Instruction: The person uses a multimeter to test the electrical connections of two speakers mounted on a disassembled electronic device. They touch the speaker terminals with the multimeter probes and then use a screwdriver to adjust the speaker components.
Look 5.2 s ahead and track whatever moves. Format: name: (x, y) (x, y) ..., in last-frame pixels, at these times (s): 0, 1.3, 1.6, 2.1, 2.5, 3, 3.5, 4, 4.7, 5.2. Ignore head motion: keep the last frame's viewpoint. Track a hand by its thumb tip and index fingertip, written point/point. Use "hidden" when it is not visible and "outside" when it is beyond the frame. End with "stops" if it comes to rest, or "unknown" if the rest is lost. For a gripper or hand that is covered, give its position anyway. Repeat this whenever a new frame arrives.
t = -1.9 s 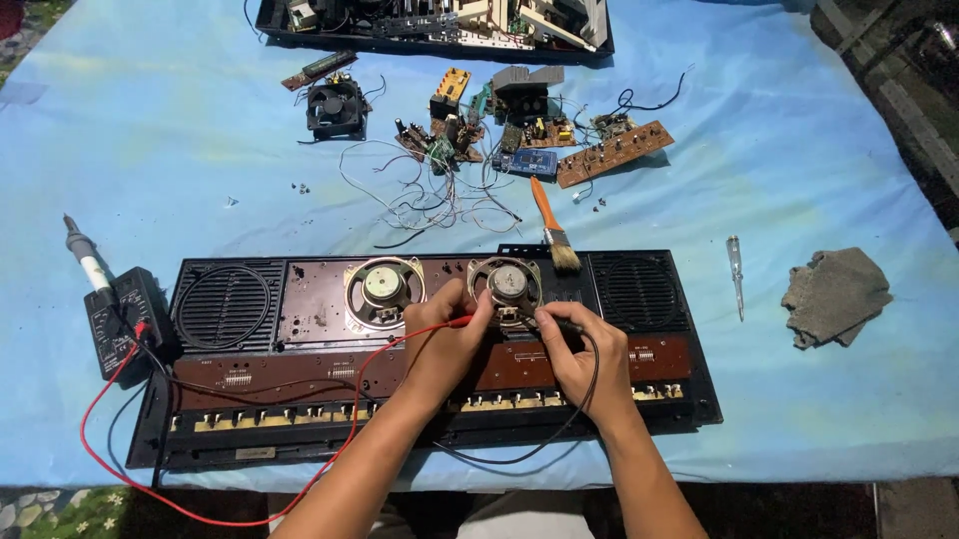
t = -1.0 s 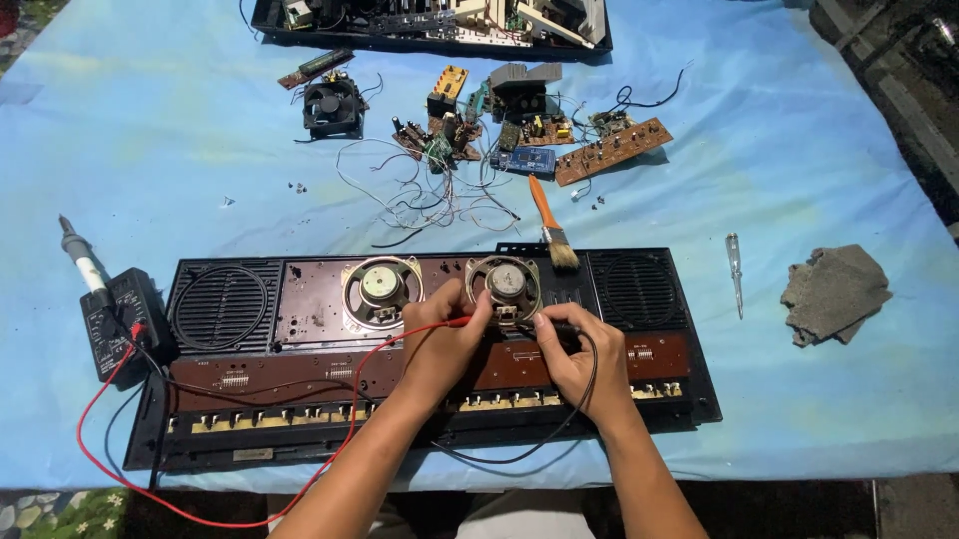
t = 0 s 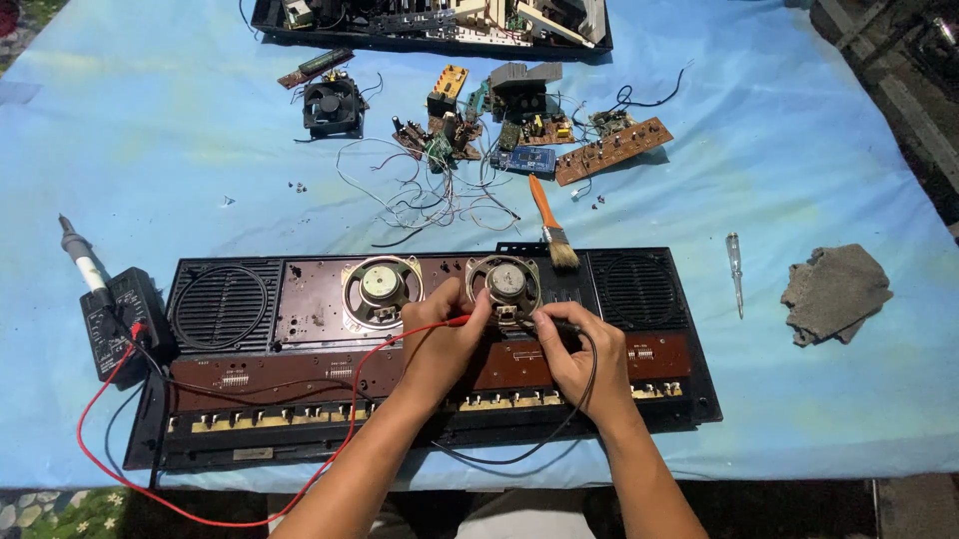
red multimeter probe: (454, 320) (454, 322) (454, 322) (453, 323) (450, 327) (276, 410) (19, 516) (70, 434) (27, 407) outside
black multimeter probe: (557, 322) (557, 325) (558, 322) (557, 324) (555, 328) (545, 330) (393, 357) (174, 364) (156, 369) (441, 381)
black digital multimeter: (124, 322) (124, 322) (124, 322) (124, 322) (124, 322) (124, 322) (124, 322) (124, 322) (105, 356) (74, 372)
gray and white soldering iron: (84, 262) (84, 262) (84, 262) (84, 262) (84, 262) (84, 262) (84, 262) (84, 262) (56, 317) (31, 326)
left hand: (486, 294)/(469, 320) (484, 294)/(467, 320) (486, 294)/(468, 322) (484, 296)/(468, 325) (483, 301)/(466, 329) (323, 358)/(312, 393) (6, 472)/(35, 507) (85, 374)/(95, 395) (51, 374)/(80, 394) (17, 532)/(57, 538)
right hand: (537, 317)/(534, 320) (538, 317)/(536, 322) (540, 313)/(536, 316) (540, 313)/(535, 319) (537, 318)/(534, 324) (531, 324)/(531, 322) (358, 342)/(358, 350) (150, 366)/(183, 350) (133, 377)/(121, 358) (427, 381)/(420, 356)

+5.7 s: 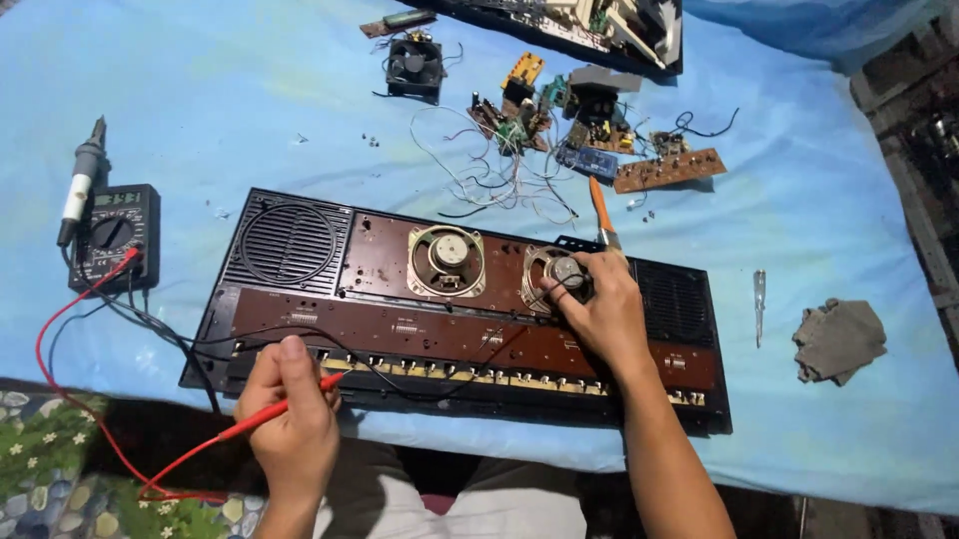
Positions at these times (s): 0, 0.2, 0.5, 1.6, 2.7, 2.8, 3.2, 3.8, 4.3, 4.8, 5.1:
red multimeter probe: (282, 406) (287, 398) (334, 327) (477, 216) (459, 230) (459, 231) (456, 239) (443, 250) (428, 253) (425, 246) (422, 243)
black multimeter probe: (572, 280) (593, 288) (647, 311) (629, 278) (596, 290) (601, 286) (602, 286) (610, 285) (608, 286) (605, 290) (603, 293)
speaker with gray magnet: (554, 279) (574, 283) (628, 300) (612, 303) (606, 310) (609, 308) (601, 314) (608, 312) (604, 314) (602, 319) (601, 323)
speaker with cream magnet: (447, 259) (447, 259) (447, 259) (426, 267) (444, 283) (443, 283) (440, 286) (447, 303) (437, 306) stops
left hand: (292, 347)/(317, 386) (290, 338)/(323, 377) (364, 260)/(385, 314) (502, 183)/(493, 231) (483, 192)/(483, 240) (482, 193)/(481, 242) (478, 202)/(475, 251) (456, 213)/(461, 257) (440, 213)/(446, 257) (438, 209)/(446, 253) (436, 208)/(445, 249)
right hand: (547, 280)/(578, 259) (576, 286)/(601, 263) (622, 299)/(651, 283) (605, 262)/(608, 271) (593, 288)/(585, 280) (593, 288)/(586, 280) (591, 290)/(591, 280) (597, 292)/(595, 283) (595, 294)/(595, 285) stops

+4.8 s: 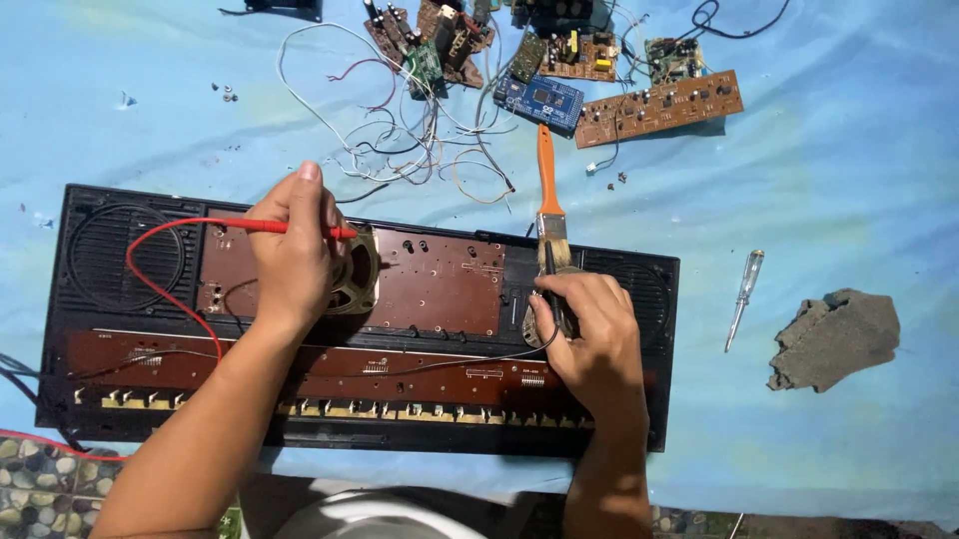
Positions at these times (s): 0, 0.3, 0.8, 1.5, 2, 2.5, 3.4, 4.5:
speaker with cream magnet: (340, 273) (336, 274) (344, 271) (355, 271) (351, 274) (347, 277) (355, 278) (371, 276)
right hand: (532, 297)/(533, 285) (532, 298)/(534, 286) (530, 298)/(532, 287) (537, 301)/(539, 290) (534, 304)/(536, 293) (535, 308)/(535, 295) (538, 307)/(538, 293) (550, 310)/(552, 290)

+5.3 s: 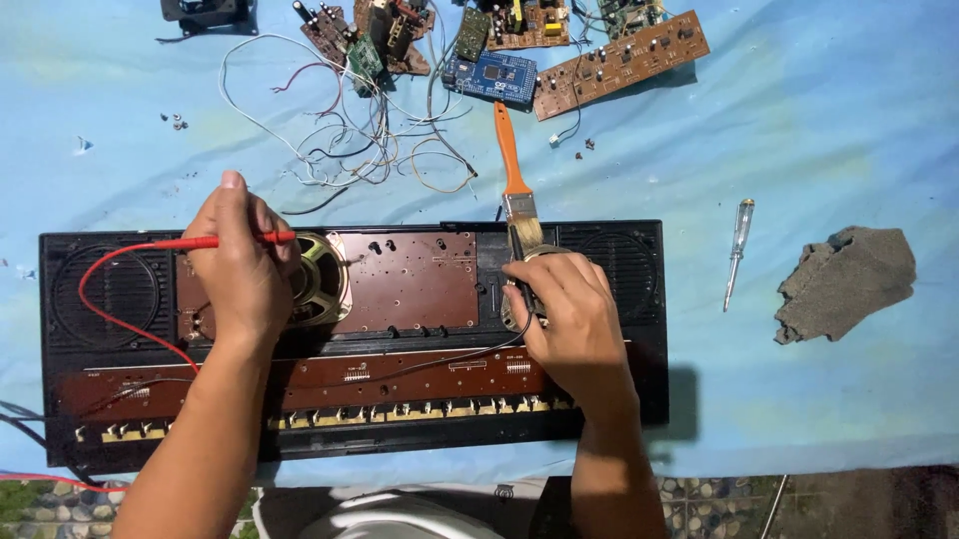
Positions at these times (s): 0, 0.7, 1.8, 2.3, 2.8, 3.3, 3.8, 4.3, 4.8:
red multimeter probe: (225, 241) (65, 330) (18, 425) (7, 424) (38, 417) (20, 413) (24, 408) (35, 403) (38, 400)
black multimeter probe: (520, 271) (503, 286) (241, 298) (207, 231) (177, 169) (181, 178) (430, 321) (437, 288) (451, 286)
speaker with cream magnet: (309, 279) (271, 301) (246, 316) (228, 260) (203, 202) (189, 197) (213, 201) stops
left hand: (224, 176)/(264, 231) (34, 257)/(83, 315) outside/(47, 390) outside/(38, 391) outside/(50, 383) outside/(26, 390) outside/(33, 386) outside/(46, 382) outside/(50, 378)
right hand: (504, 286)/(503, 271) (486, 308)/(487, 284) (229, 323)/(209, 286) (198, 272)/(187, 228) (175, 211)/(158, 173) (201, 212)/(174, 182) (437, 355)/(423, 329) (442, 331)/(431, 295) (450, 333)/(442, 288)

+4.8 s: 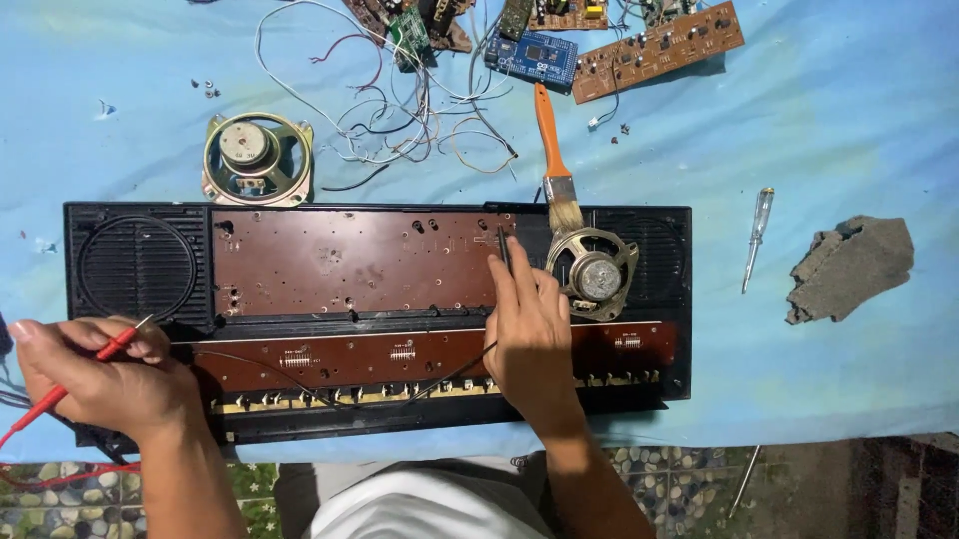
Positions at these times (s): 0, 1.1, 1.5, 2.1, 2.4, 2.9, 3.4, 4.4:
black multimeter probe: (505, 255) (497, 261) (504, 265) (511, 270) (515, 267) (510, 270) (512, 269) (517, 283)
right hand: (502, 302)/(498, 257) (500, 310)/(493, 266) (507, 305)/(501, 277) (517, 292)/(518, 275) (517, 289)/(519, 274) (513, 293)/(514, 278) (513, 291)/(516, 274) (525, 299)/(522, 289)

